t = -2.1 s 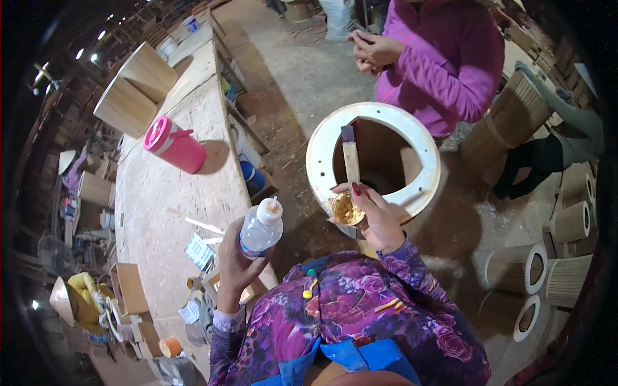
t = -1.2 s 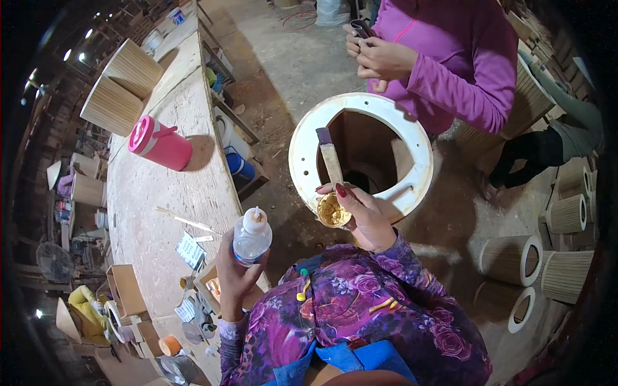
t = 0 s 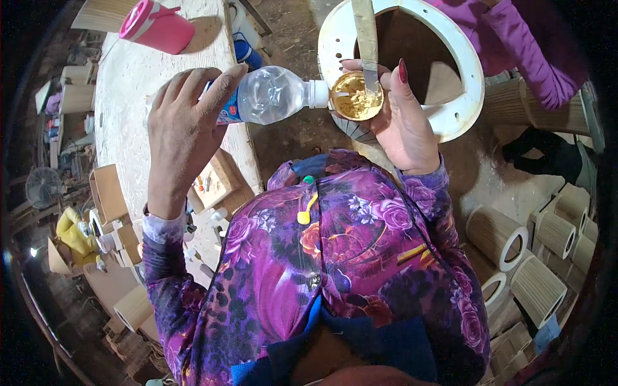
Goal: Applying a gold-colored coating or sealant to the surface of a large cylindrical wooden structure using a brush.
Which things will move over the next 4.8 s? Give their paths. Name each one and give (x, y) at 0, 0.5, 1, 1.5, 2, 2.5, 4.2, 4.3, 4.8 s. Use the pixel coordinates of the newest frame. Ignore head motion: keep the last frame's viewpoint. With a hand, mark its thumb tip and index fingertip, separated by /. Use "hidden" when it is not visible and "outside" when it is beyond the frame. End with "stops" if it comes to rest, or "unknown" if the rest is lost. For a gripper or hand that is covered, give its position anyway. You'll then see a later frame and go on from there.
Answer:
clear plastic bottle with white nozzle cap: (259, 96) (246, 99) (240, 106) (240, 107) (225, 111) (189, 106) (143, 96) (141, 98) (129, 115)
small gold cup of paste: (356, 96) (352, 98) (347, 99) (342, 99) (338, 100) (331, 103) (316, 111) stops
flat wooden-handled spatula with dark end: (365, 29) (358, 32) (353, 35) (342, 34) (324, 37) (319, 36) (298, 53) stops
left hand: (218, 109)/(245, 65) (211, 107)/(240, 70) (209, 117)/(235, 76) (220, 122)/(236, 81) (237, 134)/(226, 93) (232, 132)/(214, 107) (158, 96)/(151, 95) (155, 96)/(149, 96) (142, 115)/(135, 122)
right hand: (402, 67)/(349, 65) (412, 64)/(344, 68) (409, 63)/(339, 68) (394, 63)/(335, 69) (351, 81)/(328, 73) (346, 82)/(319, 77) (322, 99)/(313, 87) (327, 102)/(317, 89) (313, 95)/(312, 90)

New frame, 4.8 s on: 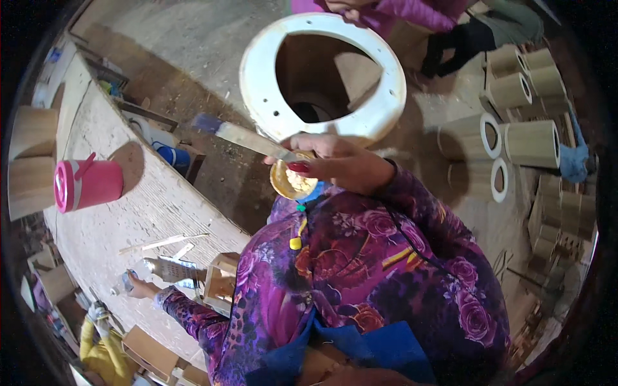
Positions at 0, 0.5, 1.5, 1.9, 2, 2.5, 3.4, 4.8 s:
clear plastic bottle with white nozzle cap: (124, 283) (124, 282) (134, 293) stops
small gold cup of paste: (295, 177) (294, 170) (281, 181) (286, 165) (286, 162) (277, 172) (305, 159) (276, 158)
flat wooden-handled spatula with dark end: (246, 138) (259, 127) (257, 120) (256, 117) (253, 115) (220, 157) (257, 199) (244, 183)
left hand: (130, 272)/(128, 281) (132, 269)/(125, 277) (141, 280)/(135, 285) (145, 292)/(145, 302) (142, 303)/(143, 314) (237, 201)/(214, 154) (317, 182)/(295, 132) (295, 173)/(270, 138)
right hand: (290, 170)/(274, 161) (303, 157)/(274, 151) (289, 166)/(265, 158) (291, 148)/(268, 142) (293, 152)/(267, 139) (288, 197)/(258, 151) (320, 192)/(275, 124) (341, 167)/(323, 139)

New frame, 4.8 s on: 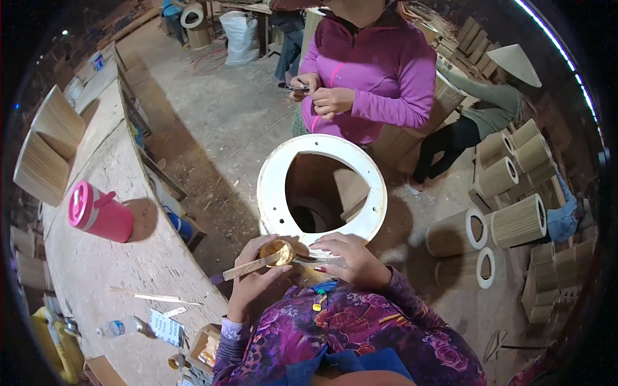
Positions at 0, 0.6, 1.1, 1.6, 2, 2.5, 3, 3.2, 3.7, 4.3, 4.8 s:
small gold cup of paste: (277, 254) (287, 251) (322, 251) (354, 272) (341, 264) (330, 242) (366, 230) (401, 212) (453, 202) (483, 211) (489, 187)
flat wooden-handled spatula with dark end: (249, 267) (251, 267) (294, 280) (338, 308) (321, 298) (304, 270) (335, 249) (381, 225) (463, 197) (496, 197) (498, 173)
left hand: (290, 268)/(275, 238) (299, 267)/(285, 235) (338, 265)/(319, 237) (370, 278)/(344, 258) (357, 273)/(332, 248) (343, 255)/(323, 226) (378, 243)/(366, 213) (412, 227)/(405, 194) (469, 202)/(464, 195) (498, 202)/(496, 198) (500, 178)/(499, 177)
right hand: (327, 267)/(315, 245) (334, 273)/(324, 251) (372, 259)/(359, 240) (383, 247)/(368, 228) (380, 235)/(366, 215) (374, 240)/(365, 222) (385, 242)/(379, 210) (399, 231)/(398, 196) (447, 211)/(451, 193) (478, 214)/(482, 203) (487, 188)/(488, 184)

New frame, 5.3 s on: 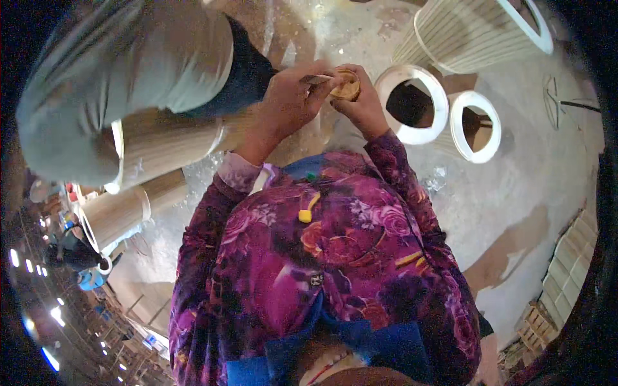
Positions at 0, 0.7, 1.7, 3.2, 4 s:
small gold cup of paste: (345, 85) outside outside hidden hidden
flat wooden-handled spatula with dark end: (321, 79) outside outside hidden hidden
left hand: (333, 86)/(334, 76) outside outside unknown
right hand: (329, 101)/(336, 72) outside outside unknown

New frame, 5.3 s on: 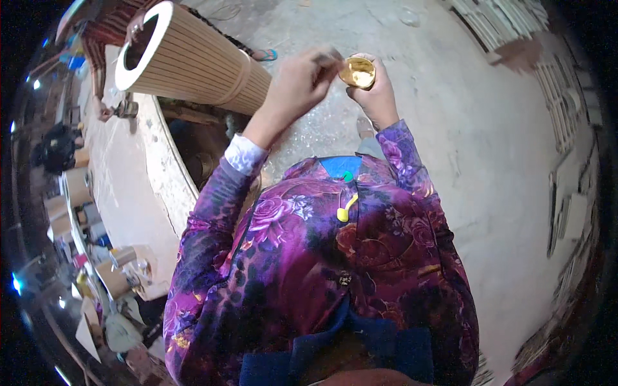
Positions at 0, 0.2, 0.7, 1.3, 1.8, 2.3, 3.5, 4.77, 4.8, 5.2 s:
small gold cup of paste: (357, 72) (351, 43) (345, 8) outside outside outside outside stops
flat wooden-handled spatula with dark end: (331, 59) (334, 22) outside outside outside outside outside outside outside outside
left hand: (341, 70)/(339, 64) (340, 36)/(343, 30) outside outside outside outside outside outside stops
right hand: (349, 87)/(355, 61) (343, 61)/(344, 35) (341, 21)/(339, 1) (304, 4)/outside outside outside outside stops

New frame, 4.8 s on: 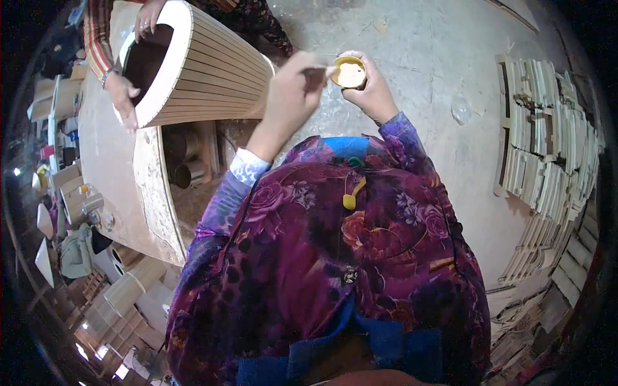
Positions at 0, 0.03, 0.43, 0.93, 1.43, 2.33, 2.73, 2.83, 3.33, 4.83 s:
flat wooden-handled spatula with dark end: (317, 68) (322, 77) (312, 70) (335, 85) (306, 62) (304, 68) (295, 75) (294, 70) (309, 72) (303, 67)
left hand: (333, 73)/(331, 69) (335, 76)/(332, 72) (330, 69)/(326, 70) (336, 79)/(343, 71) (326, 72)/(331, 64) (311, 75)/(316, 66) (315, 67)/(315, 75) (314, 61)/(314, 70) (332, 79)/(327, 73) (323, 72)/(316, 67)

